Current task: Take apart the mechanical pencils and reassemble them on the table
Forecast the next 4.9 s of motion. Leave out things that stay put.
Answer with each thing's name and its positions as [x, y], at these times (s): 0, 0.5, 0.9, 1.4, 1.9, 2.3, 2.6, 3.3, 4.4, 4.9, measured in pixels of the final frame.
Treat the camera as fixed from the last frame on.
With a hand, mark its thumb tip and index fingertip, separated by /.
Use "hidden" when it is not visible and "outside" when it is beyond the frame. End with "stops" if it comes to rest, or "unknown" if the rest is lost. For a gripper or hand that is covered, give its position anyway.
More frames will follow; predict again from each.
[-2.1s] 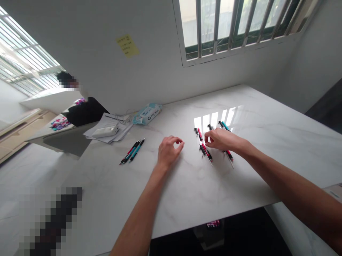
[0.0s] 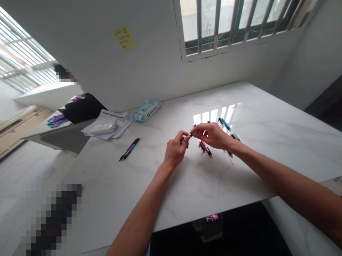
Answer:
teal mechanical pencil: [185, 140] [183, 140] [164, 138] [165, 138] [165, 138] [166, 138] [167, 138] [167, 137] [167, 137] [164, 137]
small metal pencil tip: hidden [198, 125] [212, 112] [172, 134] hidden hidden hidden hidden hidden hidden
left hand: [190, 136]/[190, 138] [184, 132]/[186, 139] [165, 130]/[169, 132] unknown
right hand: [194, 135]/[191, 136] [199, 126]/[198, 126] [211, 112]/[211, 112] [179, 133]/[173, 133] [167, 135]/[172, 134] [158, 128]/[175, 131] [161, 133]/[173, 133] [167, 135]/[161, 130] [167, 137]/[158, 129] [167, 135]/[157, 126]

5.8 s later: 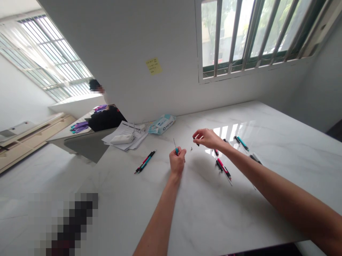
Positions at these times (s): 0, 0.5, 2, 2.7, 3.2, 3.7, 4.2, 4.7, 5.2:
teal mechanical pencil: [177, 151] [179, 151] [173, 151] [186, 152] [178, 148] [175, 150] [184, 151] [185, 151] [182, 143]
black pencil grip: [197, 142] [191, 152] stops
thin pencil lead tube: [175, 144] [177, 143] [173, 142] [187, 139] [188, 148] [199, 155] [197, 153] [196, 155] [195, 157]
left hand: [186, 150]/[179, 157] [187, 151]/[179, 157] [179, 148]/[177, 154] [194, 154]/[190, 154] [188, 144]/[186, 143] [182, 146]/[181, 148] [189, 150]/[187, 154] [187, 152]/[190, 150] [183, 141]/[188, 141]
right hand: [194, 141]/[193, 138] [198, 148]/[194, 146] [194, 154]/[191, 154] [186, 141]/[186, 143] [186, 147]/[188, 148] [197, 152]/[199, 154] [197, 151]/[197, 151] [198, 153]/[194, 150] [190, 149]/[191, 147]

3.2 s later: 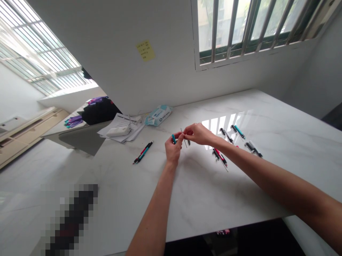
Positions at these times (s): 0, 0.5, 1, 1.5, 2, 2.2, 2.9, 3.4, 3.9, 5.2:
teal mechanical pencil: [174, 139] [171, 140] [180, 142] [182, 141] [178, 133] [179, 135] [181, 131] [185, 126] [191, 135] [193, 144]
thin pencil lead tube: [184, 138] [195, 144] [194, 143] [193, 145] [191, 147] [191, 147] [191, 147] [191, 147] [191, 147] hidden
left hand: [183, 134]/[182, 134] [178, 136]/[177, 138] [185, 140]/[183, 144] [184, 142]/[186, 141] [179, 132]/[184, 131] [178, 130]/[184, 129] [177, 132]/[174, 130] [183, 133]/[180, 133] [183, 137]/[182, 134] [186, 140]/[186, 141]
right hand: [182, 137]/[184, 138] [193, 141]/[195, 143] [193, 141]/[194, 141] [194, 143]/[190, 140] [186, 139]/[187, 137] [180, 142]/[186, 140] [186, 131]/[183, 127] [185, 121]/[183, 117] [193, 133]/[191, 132] [195, 145]/[195, 144]

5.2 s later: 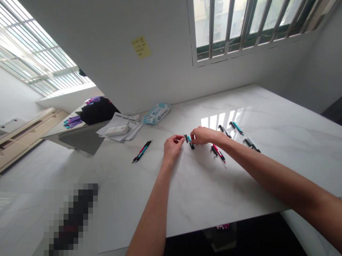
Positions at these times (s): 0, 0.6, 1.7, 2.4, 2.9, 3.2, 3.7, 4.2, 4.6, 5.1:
teal mechanical pencil: [142, 151] [142, 151] hidden [151, 142] [178, 142] [181, 142] [180, 140] [180, 137] [179, 135] [183, 137]
left hand: [184, 138]/[185, 139] [188, 143]/[190, 140] [149, 146]/[152, 139] [151, 146]/[149, 137] [179, 145]/[182, 142] [180, 145]/[184, 140] unknown
right hand: [193, 142]/[194, 142] [192, 143]/[193, 142] [192, 136]/[189, 136] [192, 137]/[189, 136] [194, 140]/[192, 138] [194, 141]/[191, 139] [190, 140]/[189, 137] [181, 142]/[189, 137] [187, 139]/[191, 138] [184, 129]/[194, 135]

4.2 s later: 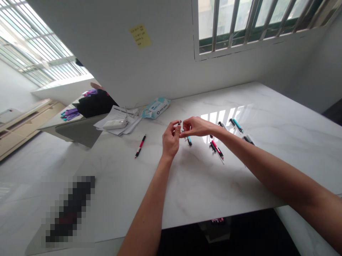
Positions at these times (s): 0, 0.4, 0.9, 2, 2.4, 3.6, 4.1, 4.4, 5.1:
teal mechanical pencil: [178, 132] [178, 129] [182, 132] [185, 134] [175, 125] [175, 136] [181, 136] stops
small metal pencil tip: hidden hidden hidden [185, 116] [198, 110] [190, 153] stops
right hand: [180, 137]/[188, 133] [186, 135]/[189, 133] [182, 124]/[193, 131] [185, 119]/[184, 115] [197, 111]/[195, 109] [177, 144]/[189, 140] [174, 139]/[185, 142] [177, 140]/[185, 140] [178, 141]/[174, 136]

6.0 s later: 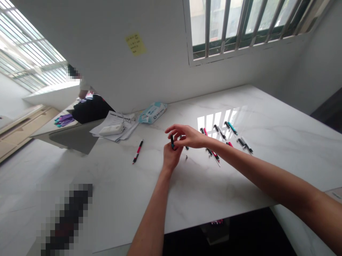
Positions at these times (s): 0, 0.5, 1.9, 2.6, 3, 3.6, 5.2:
black pencil grip: hidden [171, 137] [176, 122] [195, 156] [194, 159] stops
left hand: [184, 144]/[181, 149] [185, 145]/[174, 150] [186, 146]/[175, 150] [180, 143]/[171, 149] [181, 143]/[171, 149] [179, 143]/[170, 149] [183, 145]/[176, 149]
right hand: [175, 145]/[166, 136] [176, 142]/[165, 135] [177, 128]/[172, 117] [195, 156]/[190, 152] [193, 155]/[190, 152] [187, 158]/[184, 154] [176, 143]/[175, 143]

